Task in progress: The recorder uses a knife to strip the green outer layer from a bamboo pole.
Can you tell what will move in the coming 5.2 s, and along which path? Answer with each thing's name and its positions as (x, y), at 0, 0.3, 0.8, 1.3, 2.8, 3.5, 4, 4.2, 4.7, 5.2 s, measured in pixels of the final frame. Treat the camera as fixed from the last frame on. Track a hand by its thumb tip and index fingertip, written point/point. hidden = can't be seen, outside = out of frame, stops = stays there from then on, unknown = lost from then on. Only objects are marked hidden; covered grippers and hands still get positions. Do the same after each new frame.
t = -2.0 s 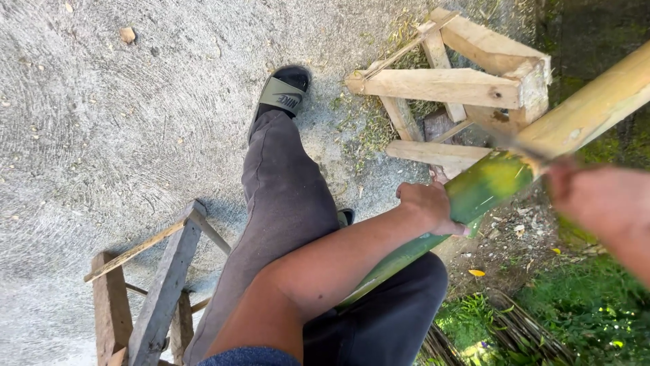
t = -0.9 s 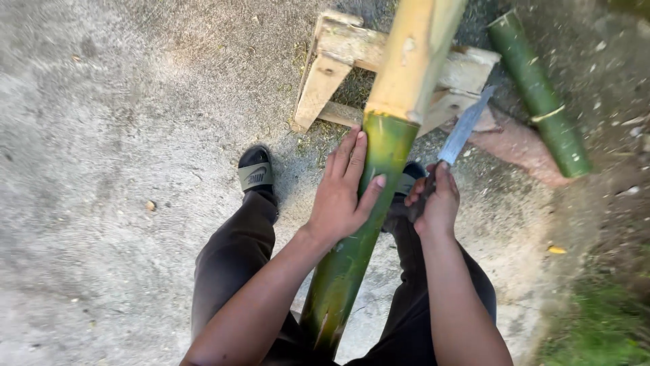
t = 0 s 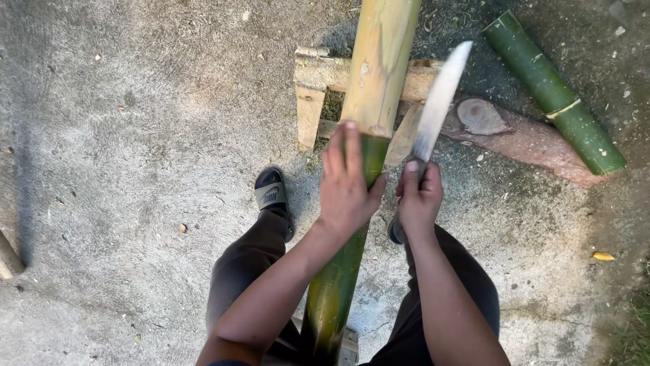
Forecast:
large knife with dark handle: (431, 127) (382, 141) (400, 79) (367, 135) (386, 131) (432, 61) (377, 129) (354, 179) (351, 169) (360, 148)
long half-peeled green bamboo pole: (366, 142) (356, 140) (345, 137) (348, 143) (351, 144) (353, 138) (351, 142) (351, 137) (357, 138) (357, 138)
left hand: (381, 176)/(354, 127) (372, 197)/(332, 159) (359, 199)/(328, 169) (361, 196)/(325, 163) (365, 192)/(332, 168) (365, 195)/(335, 173) (364, 197)/(333, 171) (363, 195)/(335, 172) (368, 198)/(347, 169) (371, 200)/(344, 169)
right hand: (418, 163)/(412, 169) (399, 172)/(405, 172) (408, 117)/(420, 136) (381, 161)/(413, 167) (398, 156)/(434, 161) (426, 129)/(457, 148) (391, 160)/(432, 160) (377, 178)/(417, 172) (365, 184)/(408, 178) (379, 175)/(424, 165)

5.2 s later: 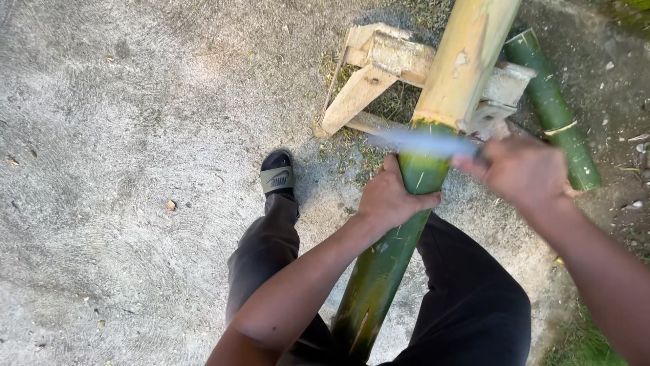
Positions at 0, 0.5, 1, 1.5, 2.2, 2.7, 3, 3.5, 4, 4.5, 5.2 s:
large knife with dark handle: (432, 144) (446, 133) (437, 124) (434, 129) (432, 131) (433, 170) (453, 140) (459, 133) (458, 131) (434, 165) (469, 121)
right hand: (454, 176)/(500, 171) (465, 160)/(503, 147) (462, 153)/(501, 153) (460, 157)/(507, 166) (460, 154)/(508, 159) (448, 186)/(476, 187) (469, 163)/(489, 174) (470, 161)/(471, 167) (469, 147)/(465, 158) (453, 169)/(450, 168) (472, 134)/(450, 157)

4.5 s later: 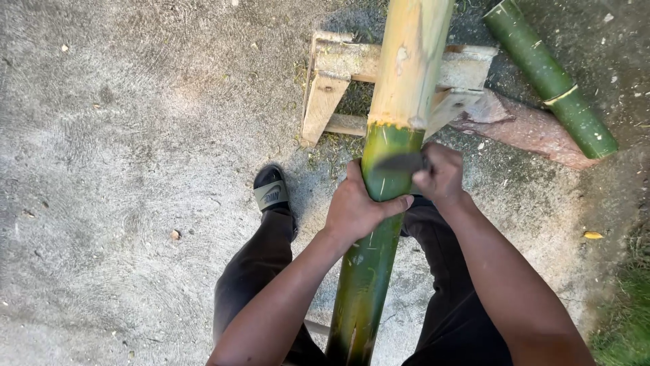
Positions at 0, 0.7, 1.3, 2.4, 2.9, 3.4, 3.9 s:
large knife with dark handle: (404, 163) (439, 108) hidden (439, 149) (522, 138) (530, 45) (566, 59)
long half-peeled green bamboo pole: (394, 137) (391, 135) (394, 136) (394, 133) (413, 102) (410, 106) (428, 120)
left hand: (410, 202)/(364, 169) (411, 203)/(363, 168) (410, 200)/(361, 167) (414, 198)/(364, 166) (431, 176)/(377, 107) (442, 161)/(386, 119) (463, 195)/(401, 149)
right hand: (420, 166)/(425, 162) (442, 123)/(429, 148) (423, 163)/(410, 159) (409, 178)/(402, 183) (474, 141)/(460, 156) (494, 80)/(481, 98) (532, 90)/(516, 97)

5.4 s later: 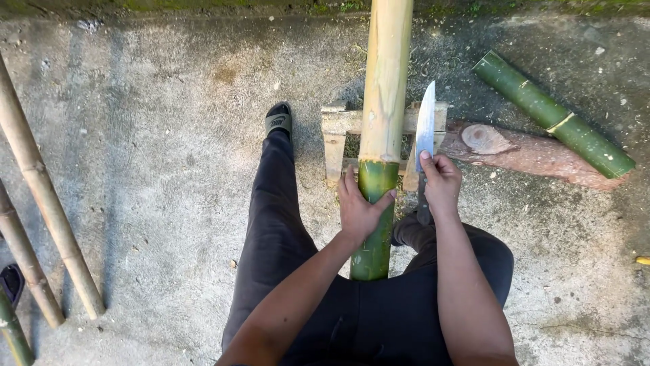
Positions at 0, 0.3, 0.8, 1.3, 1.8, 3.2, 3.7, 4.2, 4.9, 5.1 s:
large knife with dark handle: (425, 140) (438, 137) (392, 174) (371, 149) (377, 143) (375, 144) (377, 168) (376, 142) stops
left hand: (394, 194)/(349, 168) (417, 235)/(394, 185) (362, 218)/(354, 205) (360, 150)/(339, 156) (379, 142)/(351, 142) (376, 146)/(347, 147) (375, 172)/(346, 170) (376, 144)/(346, 145) stops
right hand: (425, 153)/(423, 167) (427, 162)/(422, 174) (441, 143)/(442, 148) (393, 116)/(401, 141) (391, 116)/(403, 138) (398, 119)/(403, 136) (398, 141)/(406, 164) (403, 117)/(405, 137) (400, 114)/(403, 133) (399, 115)/(403, 132)

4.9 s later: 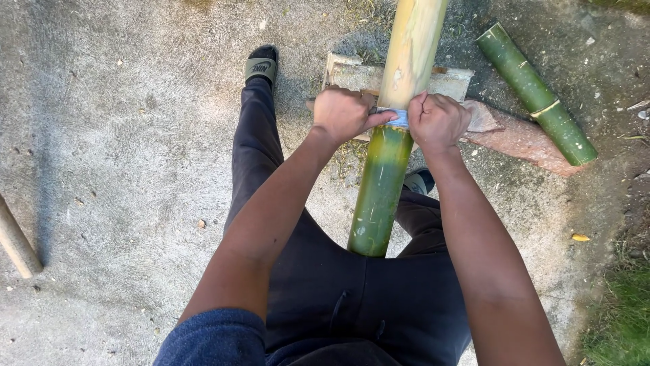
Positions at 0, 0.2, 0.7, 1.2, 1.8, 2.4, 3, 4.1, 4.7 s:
large knife with dark handle: (391, 118) (391, 119) (390, 116) (392, 107) (392, 113) (380, 148) (391, 116) (391, 114) (396, 107)
left hand: (395, 120)/(356, 115) (394, 121)/(357, 116) (394, 119)/(358, 113) (394, 111)/(356, 108) (393, 115)/(355, 110) (381, 153)/(345, 147) (403, 114)/(366, 117) (404, 116)/(368, 115) (411, 107)/(373, 107)
right hand: (423, 91)/(422, 112) (423, 93)/(422, 112) (422, 93)/(420, 114) (421, 82)/(425, 107) (425, 91)/(422, 113) (414, 129)/(415, 155) (422, 85)/(419, 108) (423, 89)/(421, 112) (431, 80)/(426, 107)

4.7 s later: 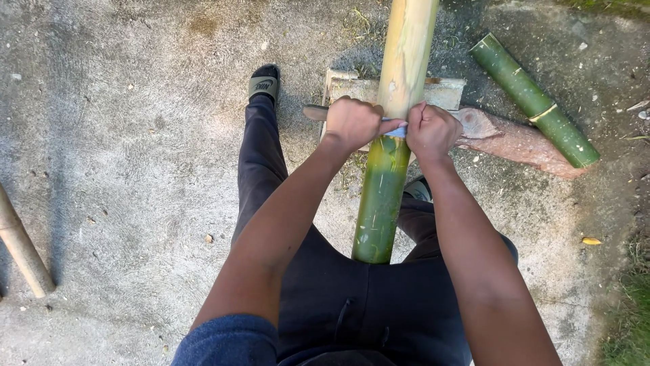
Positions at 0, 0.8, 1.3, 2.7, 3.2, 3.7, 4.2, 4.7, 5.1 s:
large knife with dark handle: (389, 127) (384, 157) (392, 122) (395, 140) (395, 133) (389, 153) (388, 154) (388, 154) (389, 192)
left hand: (402, 127)/(366, 128) (397, 158)/(361, 159) (406, 123)/(372, 125) (407, 140)/(373, 138) (408, 133)/(375, 132) (401, 154)/(369, 154) (400, 154)/(368, 153) (401, 154)/(369, 155) (399, 191)/(366, 195)
right hand: (420, 101)/(418, 125) (415, 133)/(413, 153) (424, 97)/(422, 119) (426, 116)/(421, 131) (424, 108)/(422, 129) (417, 131)/(416, 148) (417, 130)/(416, 149) (417, 131)/(416, 152) (419, 170)/(419, 189)

